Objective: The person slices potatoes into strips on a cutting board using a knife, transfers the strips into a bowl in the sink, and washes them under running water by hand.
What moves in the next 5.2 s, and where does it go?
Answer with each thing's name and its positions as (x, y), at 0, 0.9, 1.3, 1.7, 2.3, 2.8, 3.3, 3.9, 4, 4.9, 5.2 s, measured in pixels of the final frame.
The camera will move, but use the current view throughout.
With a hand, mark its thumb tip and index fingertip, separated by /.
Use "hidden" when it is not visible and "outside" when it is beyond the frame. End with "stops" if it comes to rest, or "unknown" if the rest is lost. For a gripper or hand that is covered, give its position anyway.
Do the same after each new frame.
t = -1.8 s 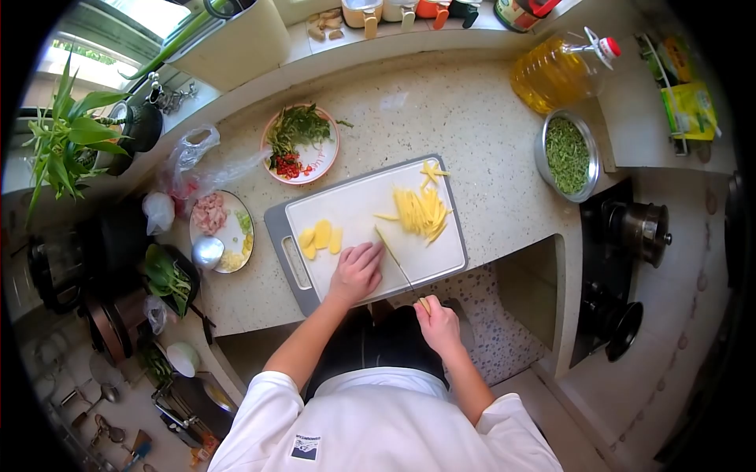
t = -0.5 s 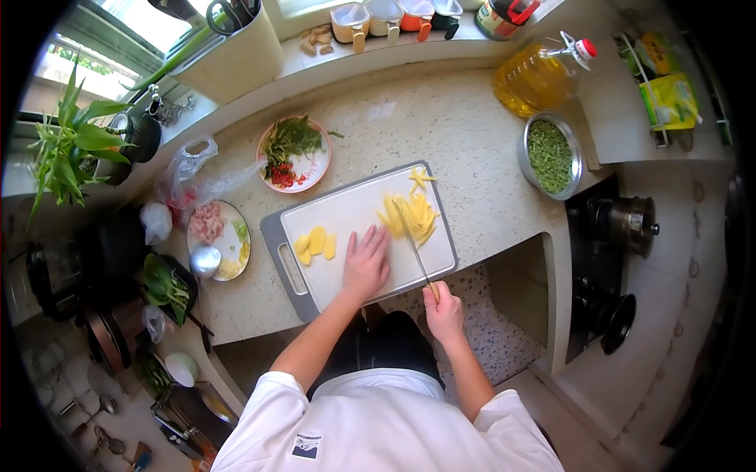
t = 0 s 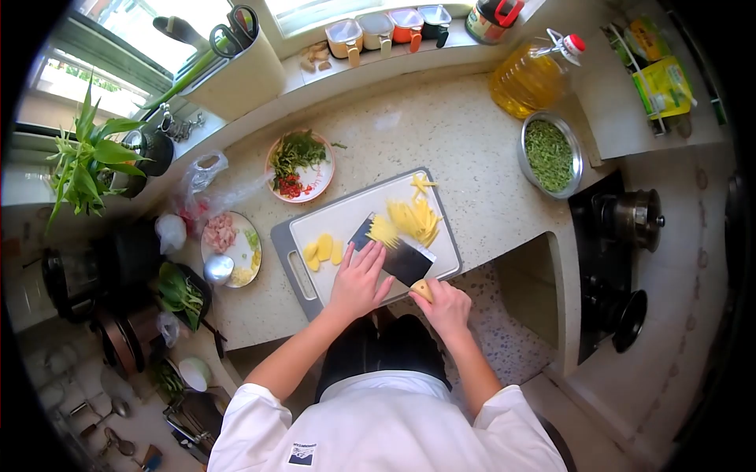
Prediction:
cleaver with wooden handle: (399, 258) (407, 265) (397, 271) (397, 271) (397, 270) (399, 270) (399, 271) (399, 271) (400, 271) (387, 277) (387, 277)
stack of potato slices: (324, 249) (324, 249) (323, 249) (329, 247) (329, 244) (336, 255) (336, 251) (336, 252) (337, 251) (358, 251) (358, 251)
small potato end piece: (313, 262) (313, 262) (313, 261) (322, 243) (328, 216) stops
small bunch of potato strips: (383, 231) (391, 217) hidden hidden hidden hidden hidden hidden hidden hidden hidden
left hand: (390, 279)/(383, 250) (309, 269)/(294, 253) (319, 262)/(306, 248) (322, 249)/(316, 245) (333, 244)/(318, 238) (339, 257)/(331, 253) (330, 264)/(336, 256) (347, 263)/(337, 242) (342, 265)/(330, 242) (357, 263)/(347, 252) (355, 267)/(359, 258)
right hand: (413, 295)/(429, 287) (421, 303)/(419, 313) (414, 307)/(415, 317) unknown

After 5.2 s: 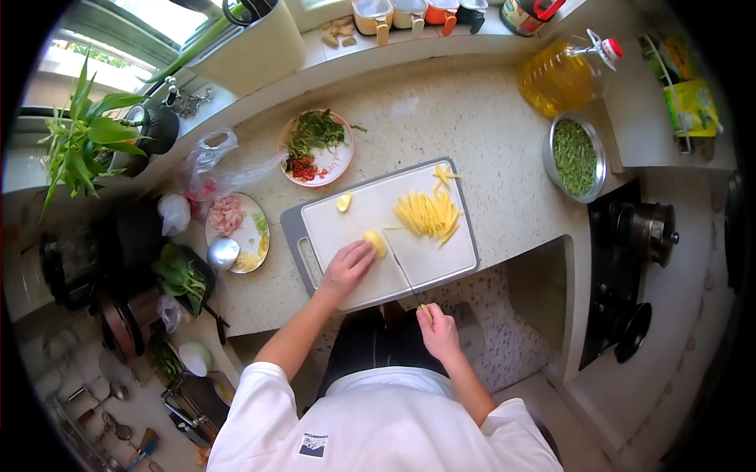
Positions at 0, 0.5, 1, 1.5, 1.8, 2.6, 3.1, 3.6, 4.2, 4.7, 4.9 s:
right hand: (418, 312)/(423, 311) (415, 312)/(423, 311) (411, 294)/(416, 300) (412, 307)/(422, 308) (408, 303)/(420, 305) (413, 306)/(424, 308) (411, 298)/(417, 299) (412, 304)/(423, 306) (414, 305)/(422, 306) (409, 302)/(419, 305) (415, 297)/(421, 303)

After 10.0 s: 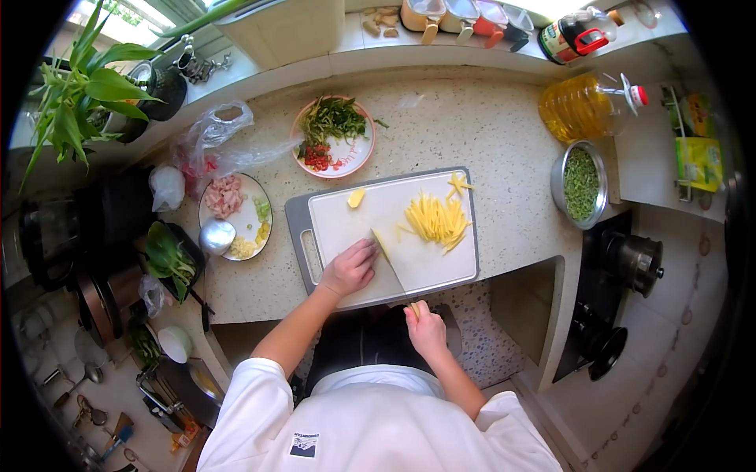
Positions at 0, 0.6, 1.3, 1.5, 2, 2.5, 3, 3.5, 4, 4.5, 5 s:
cleaver with wooden handle: (391, 270) (430, 260) (437, 262) (429, 262) (428, 268) (403, 279) (401, 278) (408, 272) (401, 278) (406, 270) (399, 278)
small potato end piece: (356, 198) (356, 198) (356, 198) (359, 195) (374, 244) stops
left hand: (368, 267)/(378, 250) (370, 264)/(371, 239) (351, 220)/(342, 203) (361, 206)/(353, 195) (381, 250)/(377, 261) (375, 262)/(379, 255) (373, 263)/(378, 255) (370, 263)/(378, 254) stops
right hand: (406, 308)/(415, 311) (439, 300)/(441, 313) (442, 304)/(442, 318) (437, 305)/(438, 318) (437, 310)/(438, 320) (418, 319)/(426, 318) (418, 317)/(427, 318) (421, 310)/(426, 312) (418, 316)/(426, 317) (417, 310)/(423, 311) (415, 316)/(425, 317)

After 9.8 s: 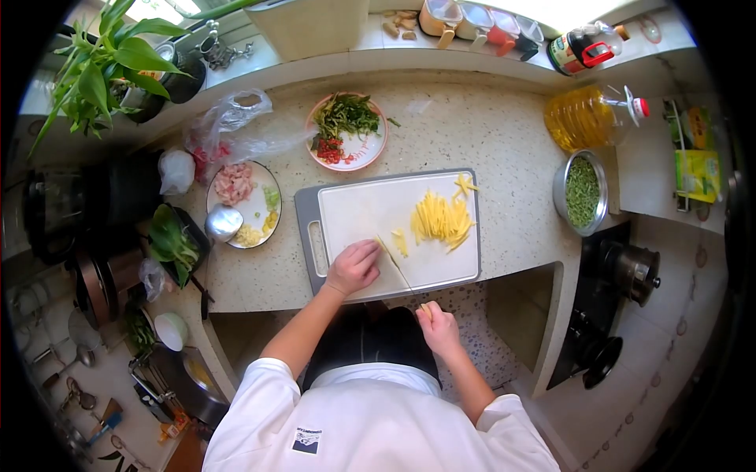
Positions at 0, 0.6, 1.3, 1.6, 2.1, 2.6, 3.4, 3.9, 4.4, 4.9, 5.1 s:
cleaver with wooden handle: (400, 273) (396, 269) (399, 273) (398, 274) (398, 274) (393, 271) (437, 256) (464, 249) (471, 229) (474, 254) (470, 262)
left hand: (372, 262)/(378, 249) (372, 262)/(378, 249) (372, 262)/(376, 251) (371, 261)/(376, 253) (371, 261)/(376, 251) (365, 258)/(369, 249) (368, 247)/(369, 239) (412, 230)/(414, 226) (443, 242)/(448, 225) (442, 243)/(445, 237) (437, 236)/(439, 232)
right hand: (418, 310)/(426, 313) (411, 306)/(422, 309) (417, 311)/(425, 313) (416, 312)/(424, 314) (414, 312)/(423, 315) (412, 311)/(421, 312) (439, 304)/(451, 304) (465, 298)/(476, 297) (492, 271)/(503, 263) (496, 282)/(509, 270) (494, 290)/(507, 278)

